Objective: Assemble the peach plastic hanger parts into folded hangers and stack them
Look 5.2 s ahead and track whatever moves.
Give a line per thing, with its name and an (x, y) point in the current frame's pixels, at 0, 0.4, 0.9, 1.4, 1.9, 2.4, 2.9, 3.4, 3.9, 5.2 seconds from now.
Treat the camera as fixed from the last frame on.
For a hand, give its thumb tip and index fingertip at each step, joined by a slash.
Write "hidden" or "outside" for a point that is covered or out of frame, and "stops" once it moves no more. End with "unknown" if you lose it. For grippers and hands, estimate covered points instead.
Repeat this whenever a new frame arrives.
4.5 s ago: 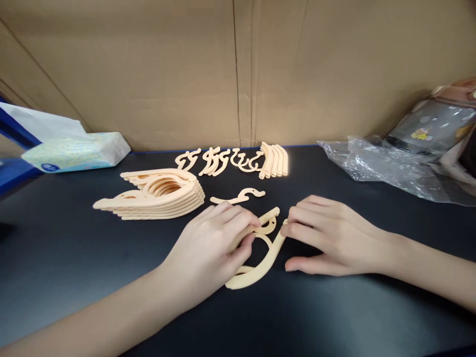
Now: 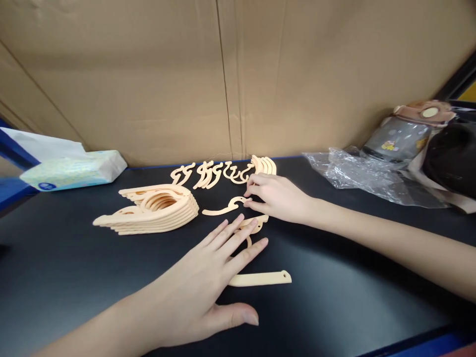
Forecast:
peach plastic folding hanger: (239, 252) (239, 252) (239, 252) (238, 251) (238, 251) (238, 252) (238, 252) (237, 253) (238, 253) (235, 240)
small peach plastic hook clip: (227, 207) (256, 193) (300, 196) (287, 216) (290, 220) (289, 221) (289, 222) (288, 222) (288, 222) (288, 226)
left hand: (255, 323)/(268, 245) (258, 321)/(269, 244) (251, 298)/(262, 238) (228, 250)/(243, 258) (229, 252)/(245, 254) (222, 255)/(245, 251) (218, 261)/(243, 253) (222, 259)/(243, 254) (227, 255)/(238, 259) (238, 257)/(243, 255)
right hand: (246, 201)/(249, 200) (275, 192)/(276, 195) (305, 165)/(307, 176) (281, 220)/(280, 220) (277, 227)/(271, 219) (278, 228)/(271, 222) (277, 228)/(272, 223) (278, 227)/(272, 223) (278, 228)/(272, 223) (276, 227)/(265, 218)

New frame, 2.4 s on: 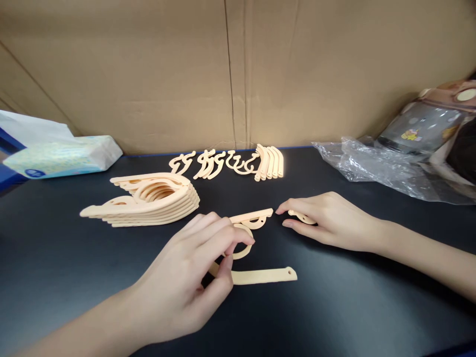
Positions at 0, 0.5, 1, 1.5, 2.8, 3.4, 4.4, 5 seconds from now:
peach plastic folding hanger: (242, 249) (243, 249) (242, 250) (243, 249) (239, 235) (241, 231) (245, 236) (248, 238)
small peach plastic hook clip: (301, 216) (301, 216) (301, 217) (300, 217) (302, 221) (297, 223) (295, 229) (297, 236)
left hand: (225, 253)/(252, 249) (221, 259)/(250, 252) (225, 257)/(250, 253) (231, 253)/(244, 258) (243, 255)/(249, 252) (241, 251)/(250, 245) (248, 257)/(256, 247) (246, 259)/(253, 253)
right hand: (287, 223)/(279, 216) (287, 223)/(279, 217) (287, 222)/(279, 217) (287, 222)/(279, 217) (287, 222)/(272, 212) (286, 229)/(289, 237) (278, 244)/(302, 246) (282, 247)/(302, 248)

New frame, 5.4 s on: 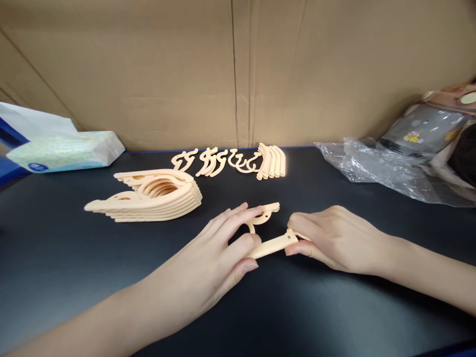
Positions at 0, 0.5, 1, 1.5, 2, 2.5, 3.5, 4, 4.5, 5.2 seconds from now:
peach plastic folding hanger: (251, 238) (251, 237) (252, 239) (253, 239) (252, 240) (254, 240) (263, 245) (259, 243) (252, 234) (253, 234)
small peach plastic hook clip: (301, 236) (302, 235) (303, 237) (302, 241) (303, 242) (308, 243) (322, 258) (317, 250) (315, 245) (297, 232)
left hand: (250, 259)/(254, 257) (250, 258)/(256, 249) (252, 261)/(256, 255) (251, 262)/(256, 256) (251, 262)/(256, 256) (250, 262)/(261, 255) (249, 268)/(266, 264) (250, 270)/(259, 264) (248, 261)/(249, 264) (250, 264)/(250, 270)
right hand: (288, 248)/(303, 244) (286, 245)/(307, 247) (286, 249)/(303, 251) (289, 247)/(301, 251) (288, 248)/(300, 247) (286, 257)/(305, 258) (311, 304)/(328, 275) (303, 276)/(309, 275) (300, 266)/(310, 264) (292, 236)/(297, 245)

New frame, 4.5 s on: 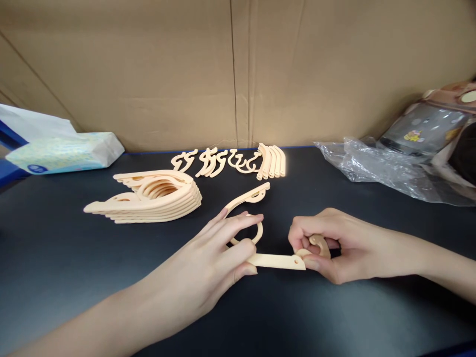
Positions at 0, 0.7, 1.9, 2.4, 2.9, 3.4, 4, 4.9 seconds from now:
peach plastic folding hanger: (253, 235) (253, 235) (250, 236) (248, 230) (245, 224) (248, 224) stops
small peach plastic hook clip: (316, 246) (298, 233) (302, 222) (301, 220) (298, 220) (300, 223) (299, 222) (301, 230)
left hand: (249, 263)/(250, 265) (251, 265)/(251, 271) (250, 260)/(254, 252) (248, 252)/(247, 247) (243, 245)/(245, 243) (244, 248)/(251, 242) (247, 247)/(250, 240) (248, 251)/(252, 245)
right hand: (301, 267)/(311, 265) (293, 236)/(298, 246) (291, 222)/(271, 212) (287, 223)/(275, 210) (287, 227)/(293, 237) (286, 248)/(306, 244) (283, 240)/(305, 241) (287, 240)/(303, 241)

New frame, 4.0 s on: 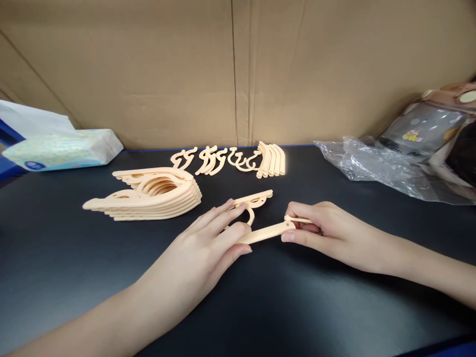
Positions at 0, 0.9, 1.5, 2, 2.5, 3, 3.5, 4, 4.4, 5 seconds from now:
small peach plastic hook clip: (298, 219) (300, 227) (300, 234) (301, 232) (302, 229) (304, 228) (304, 229) (301, 233) (301, 236) (300, 239)
left hand: (246, 244)/(250, 237) (247, 248)/(251, 242) (247, 248)/(250, 245) (247, 247)/(249, 245) (246, 249)/(248, 246) (246, 250)/(247, 248) (246, 250)/(247, 248) (246, 248)/(249, 247) (246, 249)/(247, 247) (246, 250)/(247, 250)
right hand: (282, 237)/(304, 238) (286, 237)/(302, 239) (288, 239)/(305, 235) (286, 242)/(296, 238) (284, 246)/(296, 242) (286, 244)/(317, 245) (286, 240)/(313, 249) (288, 246)/(310, 246) (287, 248)/(310, 249) (291, 250)/(305, 245)

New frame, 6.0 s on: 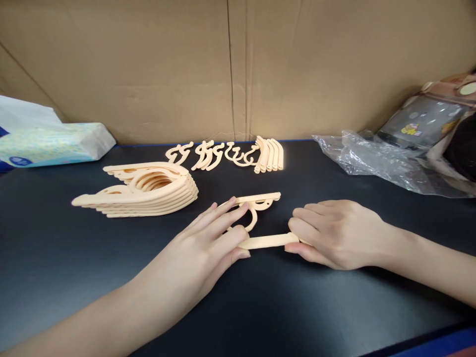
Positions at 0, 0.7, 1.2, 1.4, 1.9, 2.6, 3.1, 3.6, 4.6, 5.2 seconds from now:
peach plastic folding hanger: (251, 223) (252, 233) (252, 231) (252, 238) (250, 233) (255, 220) (259, 232) (258, 237) (270, 245) (257, 252)
small peach plastic hook clip: (296, 237) (308, 246) (300, 236) (283, 252) (265, 246) (271, 210) (272, 214) (268, 221) (270, 225) (254, 229)
left hand: (245, 247)/(243, 248) (253, 265)/(245, 218) (253, 254)/(248, 213) (247, 248)/(245, 203) (240, 237)/(244, 200) (236, 228)/(252, 203) (229, 226)/(251, 210) (230, 234)/(254, 215) (252, 265)/(261, 227) (256, 296)/(257, 213)
right hand: (288, 243)/(307, 241) (290, 306)/(307, 268) (286, 244)/(305, 228) (286, 279)/(292, 233) (292, 275)/(263, 254) (290, 216)/(268, 216) (294, 216)/(269, 218) (289, 226)/(262, 220) (288, 235)/(272, 232) (288, 267)/(264, 246)

